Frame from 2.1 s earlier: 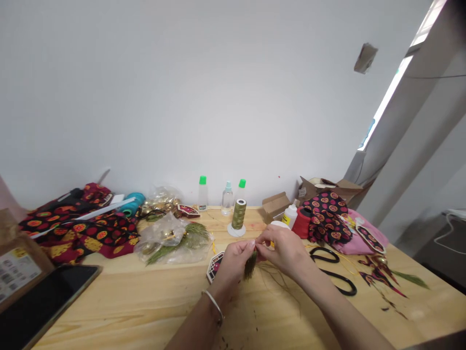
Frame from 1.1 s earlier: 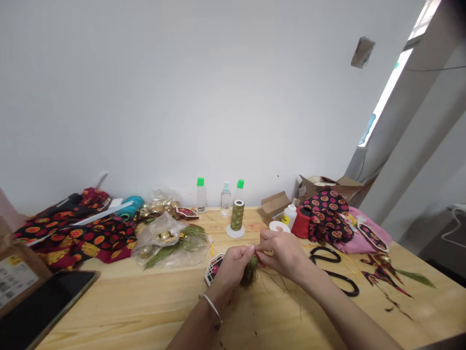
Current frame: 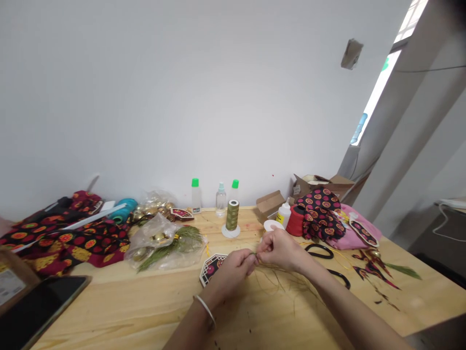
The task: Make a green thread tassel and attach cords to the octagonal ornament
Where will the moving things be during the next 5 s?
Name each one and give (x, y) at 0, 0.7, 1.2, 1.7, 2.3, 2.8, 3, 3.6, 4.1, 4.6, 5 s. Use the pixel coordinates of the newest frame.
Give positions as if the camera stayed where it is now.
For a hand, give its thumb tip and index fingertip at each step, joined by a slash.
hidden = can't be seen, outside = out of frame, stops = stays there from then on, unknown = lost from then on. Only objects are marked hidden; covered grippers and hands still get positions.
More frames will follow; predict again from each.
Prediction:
green thread tassel with cord: (253, 256) (244, 271) (245, 276) (240, 275) (245, 266) (250, 257) (253, 251) (253, 253) (250, 261) (252, 250) (253, 254)
left hand: (257, 255)/(251, 272) (256, 243)/(257, 273) (256, 252)/(253, 267) (254, 248)/(249, 265) (252, 244)/(250, 261) (254, 250)/(251, 264) (255, 248)/(252, 266) (255, 246)/(249, 263) (255, 247)/(254, 264) (253, 248)/(251, 262) (254, 255)/(255, 271)
right hand: (262, 255)/(263, 262) (259, 256)/(257, 261) (258, 255)/(257, 259) (268, 256)/(266, 255) (252, 241)/(252, 249) (259, 254)/(254, 259) (251, 240)/(253, 249) (262, 259)/(258, 264) (252, 243)/(254, 252) (256, 245)/(254, 255) (264, 255)/(259, 260)

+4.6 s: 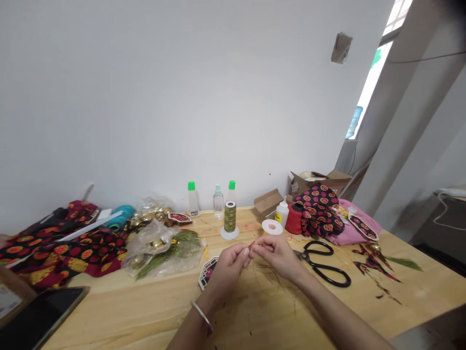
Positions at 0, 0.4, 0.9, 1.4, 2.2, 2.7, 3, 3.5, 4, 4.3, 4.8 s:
green thread tassel with cord: (250, 251) (251, 255) (249, 251) (253, 254) (252, 254) (246, 248) (248, 251) (245, 257) (249, 253) (245, 262) (250, 262)
left hand: (250, 249)/(249, 263) (251, 256)/(254, 272) (247, 250)/(252, 263) (251, 256)/(256, 267) (250, 255)/(256, 267) (242, 248)/(249, 256) (245, 251)/(253, 260) (253, 253)/(257, 262) (249, 249)/(251, 268) (239, 238)/(250, 238) (248, 251)/(254, 249)
right hand: (253, 246)/(252, 256) (262, 256)/(257, 260) (256, 255)/(253, 263) (251, 246)/(253, 256) (250, 244)/(252, 253) (254, 256)/(249, 258) (255, 248)/(251, 253) (253, 247)/(250, 254) (252, 249)/(249, 254) (255, 247)/(253, 251) (256, 248)/(253, 250)

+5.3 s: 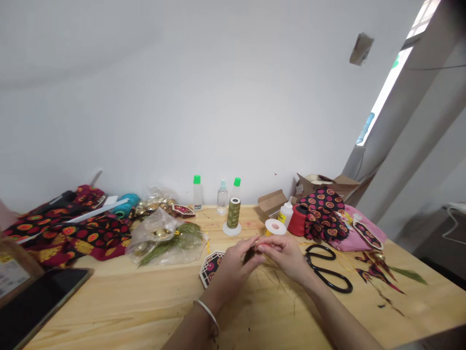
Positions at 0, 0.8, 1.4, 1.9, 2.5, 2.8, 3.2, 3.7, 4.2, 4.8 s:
green thread tassel with cord: (250, 255) (256, 252) (255, 249) (252, 253) (253, 246) (251, 245) (250, 243) (254, 250) (255, 246) (258, 254)
left hand: (261, 254)/(262, 236) (255, 253)/(253, 271) (252, 251)/(251, 269) (252, 253)/(258, 265) (251, 247)/(257, 259) (250, 245)/(255, 255) (249, 243)/(249, 260) (255, 251)/(259, 265) (252, 248)/(255, 261) (259, 256)/(261, 270)
right hand: (259, 247)/(254, 248) (259, 247)/(258, 251) (252, 239)/(256, 250) (257, 254)/(256, 261) (261, 254)/(263, 265) (263, 260)/(257, 263) (262, 255)/(258, 263) (262, 255)/(256, 259) (262, 246)/(260, 253) (261, 251)/(260, 253)

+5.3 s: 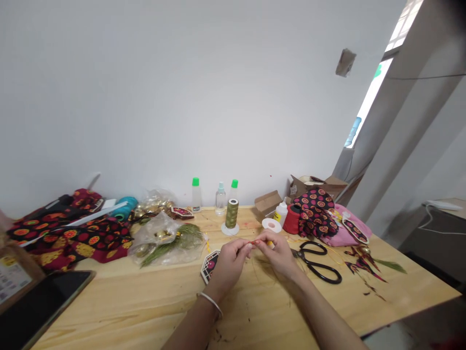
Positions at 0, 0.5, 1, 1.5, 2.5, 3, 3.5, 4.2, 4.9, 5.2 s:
green thread tassel with cord: (252, 244) (248, 242) (249, 244) (253, 247) (254, 246) (252, 245) (251, 246) (251, 241) (257, 253) (251, 247)
left hand: (251, 244)/(254, 254) (248, 241)/(250, 252) (248, 244)/(250, 255) (252, 248)/(255, 260) (254, 248)/(256, 258) (255, 247)/(256, 257) (255, 248)/(254, 261) (251, 242)/(252, 249) (258, 255)/(260, 266) (252, 247)/(256, 252)

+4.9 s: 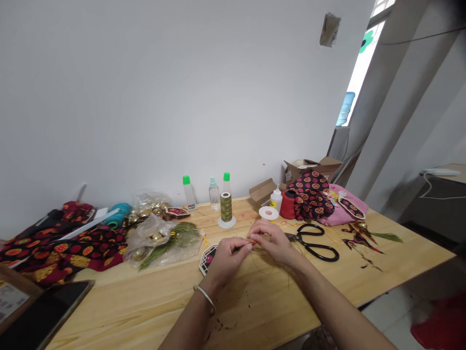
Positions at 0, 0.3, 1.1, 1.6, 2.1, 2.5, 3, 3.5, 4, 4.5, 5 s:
green thread tassel with cord: (251, 243) (245, 238) (246, 234) (245, 234) (243, 237) (237, 245) (244, 237) (243, 252) (245, 250) (245, 251) (242, 251)
left hand: (252, 245)/(255, 255) (246, 238)/(251, 243) (245, 236)/(251, 232) (245, 235)/(251, 233) (246, 237)/(250, 229) (247, 239)/(253, 232) (246, 235)/(250, 231) (248, 235)/(254, 239) (249, 235)/(254, 234) (251, 235)/(251, 231) (247, 235)/(251, 232)

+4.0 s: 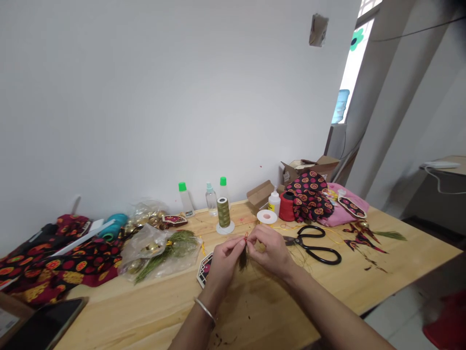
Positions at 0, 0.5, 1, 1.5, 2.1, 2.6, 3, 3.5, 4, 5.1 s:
green thread tassel with cord: (243, 258) (243, 259) (239, 259) (237, 260) (238, 262) (238, 267) (237, 267) (238, 265) (241, 248) (243, 243)
left hand: (247, 242)/(252, 240) (248, 242)/(249, 237) (245, 242)/(248, 239) (241, 241)/(244, 244) (245, 246)/(250, 249) (249, 246)/(247, 260) (248, 244)/(247, 260) (248, 244)/(245, 258) (244, 240)/(242, 257) (244, 240)/(241, 255)
right hand: (251, 241)/(251, 247) (251, 241)/(250, 247) (251, 239)/(250, 245) (251, 240)/(250, 246) (247, 241)/(248, 246) (249, 241)/(252, 246) (248, 241)/(251, 246) (248, 238)/(247, 239) (250, 240)/(244, 241) (250, 236)/(249, 239)

